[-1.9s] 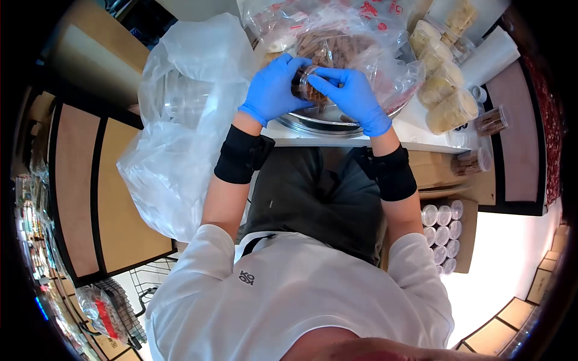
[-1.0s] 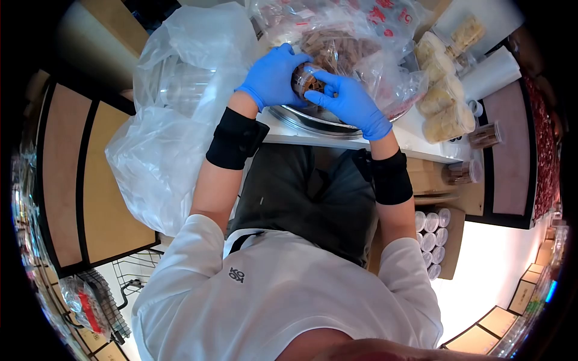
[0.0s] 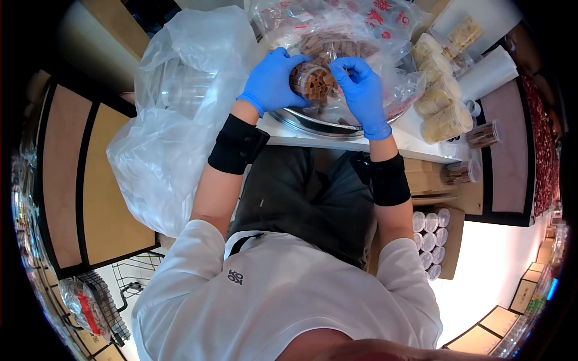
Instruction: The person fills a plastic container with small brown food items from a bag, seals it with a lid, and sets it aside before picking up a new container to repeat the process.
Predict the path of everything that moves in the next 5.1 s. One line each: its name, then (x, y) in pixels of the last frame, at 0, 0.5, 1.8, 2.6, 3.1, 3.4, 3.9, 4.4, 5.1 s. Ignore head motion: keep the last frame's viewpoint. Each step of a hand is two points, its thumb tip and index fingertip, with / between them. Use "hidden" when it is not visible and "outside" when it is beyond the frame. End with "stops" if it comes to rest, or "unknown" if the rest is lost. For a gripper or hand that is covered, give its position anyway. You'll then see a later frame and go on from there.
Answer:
clear plastic jar: (307, 79) (306, 78) (304, 82) (305, 81) (294, 67) (293, 63) (298, 65) stops
red-printed plastic bag of brown sticks: (343, 45) (343, 45) (343, 45) (343, 45) (343, 45) (343, 45) (343, 45) (336, 59) (331, 61)
left hand: (309, 97)/(308, 58) (307, 97)/(306, 57) (307, 97)/(309, 59) (308, 99)/(311, 60) (310, 79)/(286, 50) (304, 72)/(284, 45) (347, 104)/(338, 59) (264, 117)/(263, 98) outside/(128, 17)
right hand: (334, 64)/(333, 63) (332, 70)/(336, 63) (320, 82)/(321, 69) (318, 78)/(319, 67) (328, 68)/(330, 57) (318, 79)/(321, 67) (323, 82)/(310, 72) (406, 68)/(407, 68) (372, 81)/(374, 87)

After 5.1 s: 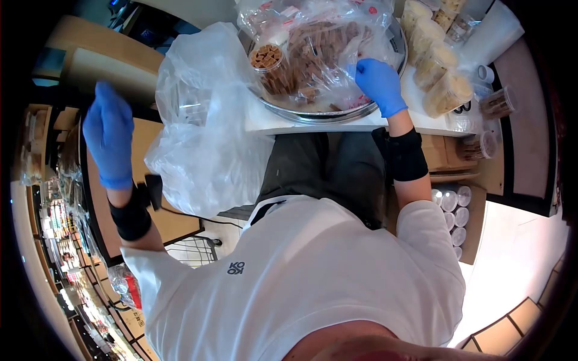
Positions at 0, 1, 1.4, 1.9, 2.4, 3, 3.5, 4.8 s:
clear plastic jar: (274, 71) (221, 33) (266, 64) (268, 70) (272, 69) (280, 72) (276, 70) (318, 56)
round translucent lid: hidden hidden hidden hidden (260, 41) (277, 59) (269, 56) (371, 51)
red-printed plastic bag of brown sticks: (323, 47) (319, 42) (314, 30) stops
left hand: (109, 86)/(123, 91) (228, 21)/(207, 8) (283, 65)/(272, 42) (259, 60)/(262, 39) (265, 49)/(262, 34) (292, 69)/(291, 40) (284, 72)/(269, 39) (306, 72)/(308, 38)
right hand: (354, 63)/(359, 68) (324, 66)/(328, 58) (309, 71)/(313, 50) (272, 86)/(287, 41) (276, 87)/(292, 42) (273, 87)/(285, 50) (282, 87)/(295, 46) (358, 38)/(366, 28)

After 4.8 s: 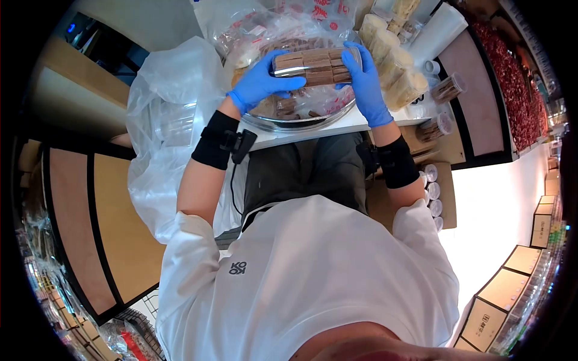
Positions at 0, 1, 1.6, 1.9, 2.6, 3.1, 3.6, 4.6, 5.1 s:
clear plastic jar: (313, 67) (316, 68) (311, 59) (306, 58) (303, 61) (302, 65) (418, 87) (387, 90) (387, 90)
round translucent lid: (354, 61) (350, 69) (348, 63) (341, 65) (338, 67) (340, 66) (447, 88) (394, 82) (394, 82)
left hand: (301, 81)/(295, 52) (312, 76)/(302, 48) (272, 44)/(278, 44) (264, 45)/(270, 42) (273, 44)/(274, 34) (256, 52)/(261, 50) (275, 63)/(269, 60) (252, 67)/(248, 70) (106, 215)/(107, 202)
right hand: (345, 51)/(346, 43) (350, 49)/(334, 53) (333, 58)/(339, 47) (328, 61)/(337, 49) (324, 65)/(327, 49) (328, 69)/(338, 49) (433, 87)/(449, 69) (495, 122)/(492, 115) (533, 256)/(553, 228)

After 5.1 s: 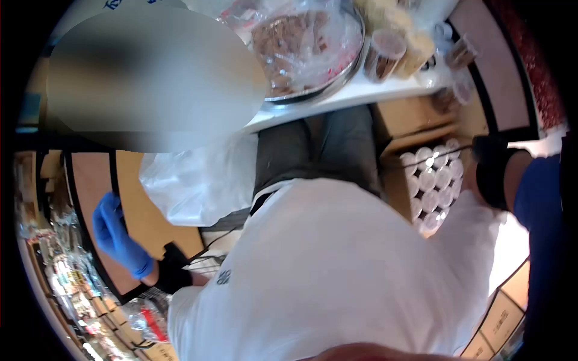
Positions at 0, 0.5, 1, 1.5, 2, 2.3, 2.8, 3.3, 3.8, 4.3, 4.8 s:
clear plastic jar: hidden hidden hidden hidden hidden hidden hidden hidden hidden (110, 172) (140, 162)
red-printed plastic bag of brown sticks: (298, 43) (298, 43) (298, 43) (298, 43) (295, 34) (296, 32) (291, 31) (287, 29) (284, 29) stops
large white bag of empty jars: (197, 180) (197, 180) (197, 180) (197, 180) (176, 126) (176, 126) (158, 135) (172, 135) (181, 133) (178, 125) (178, 125)

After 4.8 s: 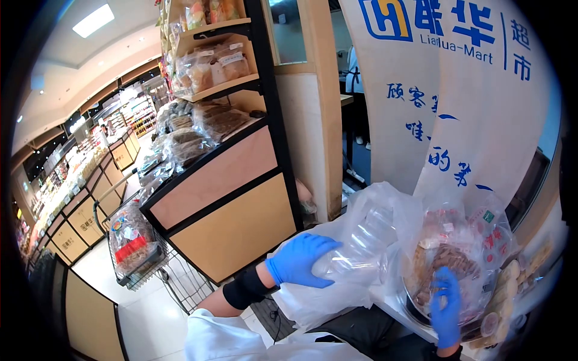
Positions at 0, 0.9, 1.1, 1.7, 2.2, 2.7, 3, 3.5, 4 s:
clear plastic jar: (348, 259) (370, 297) (384, 295) (440, 279) (465, 278) (462, 265) (468, 268) (475, 268) (461, 270)
red-printed plastic bag of brown sticks: (456, 257) (456, 257) (456, 257) (456, 257) (456, 257) (456, 265) (463, 250) (481, 248) (467, 264)
left hand: (331, 279)/(340, 241) (355, 311)/(365, 275) (361, 272)/(367, 262) (427, 274)/(427, 258) (447, 282)/(448, 257) (454, 275)/(452, 244) (454, 273)/(459, 248) (449, 284)/(463, 257) (443, 269)/(451, 247)
right hand: (429, 298)/(445, 270) (406, 292)/(403, 279) (392, 318)/(412, 290) (454, 331)/(482, 305) (485, 300)/(496, 286) (453, 299)/(452, 301) (461, 290)/(462, 289) (483, 281)/(482, 282) (492, 285)/(491, 284)

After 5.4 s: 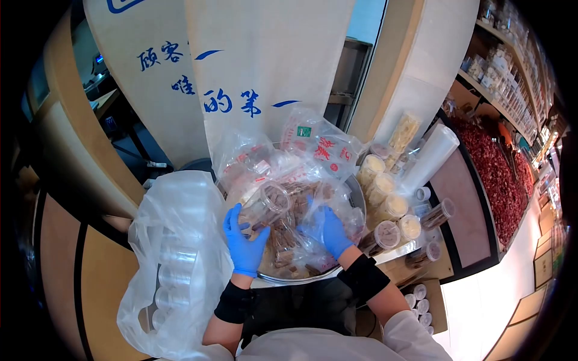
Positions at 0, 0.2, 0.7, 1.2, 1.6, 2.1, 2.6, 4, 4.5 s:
clear plastic jar: (265, 209) (267, 208) (269, 211) (270, 209) (271, 210) (272, 212) (277, 214) (283, 225) (281, 225)
handful of brown food sticks: hidden hidden hidden hidden hidden hidden (339, 222) (323, 229) (318, 227)
left hand: (267, 229)/(240, 204) (268, 229)/(242, 204) (269, 228)/(242, 204) (272, 230)/(245, 204) (273, 230)/(246, 204) (264, 231)/(245, 205) (265, 231)/(248, 205) (267, 237)/(260, 210) (265, 236)/(257, 209)
right hand: (302, 224)/(311, 207) (298, 224)/(294, 204) (300, 226)/(297, 210) (302, 229)/(304, 218) (305, 231)/(307, 227) (305, 244)/(300, 225) (331, 225)/(331, 216) (310, 231)/(310, 218) (312, 235)/(313, 220)

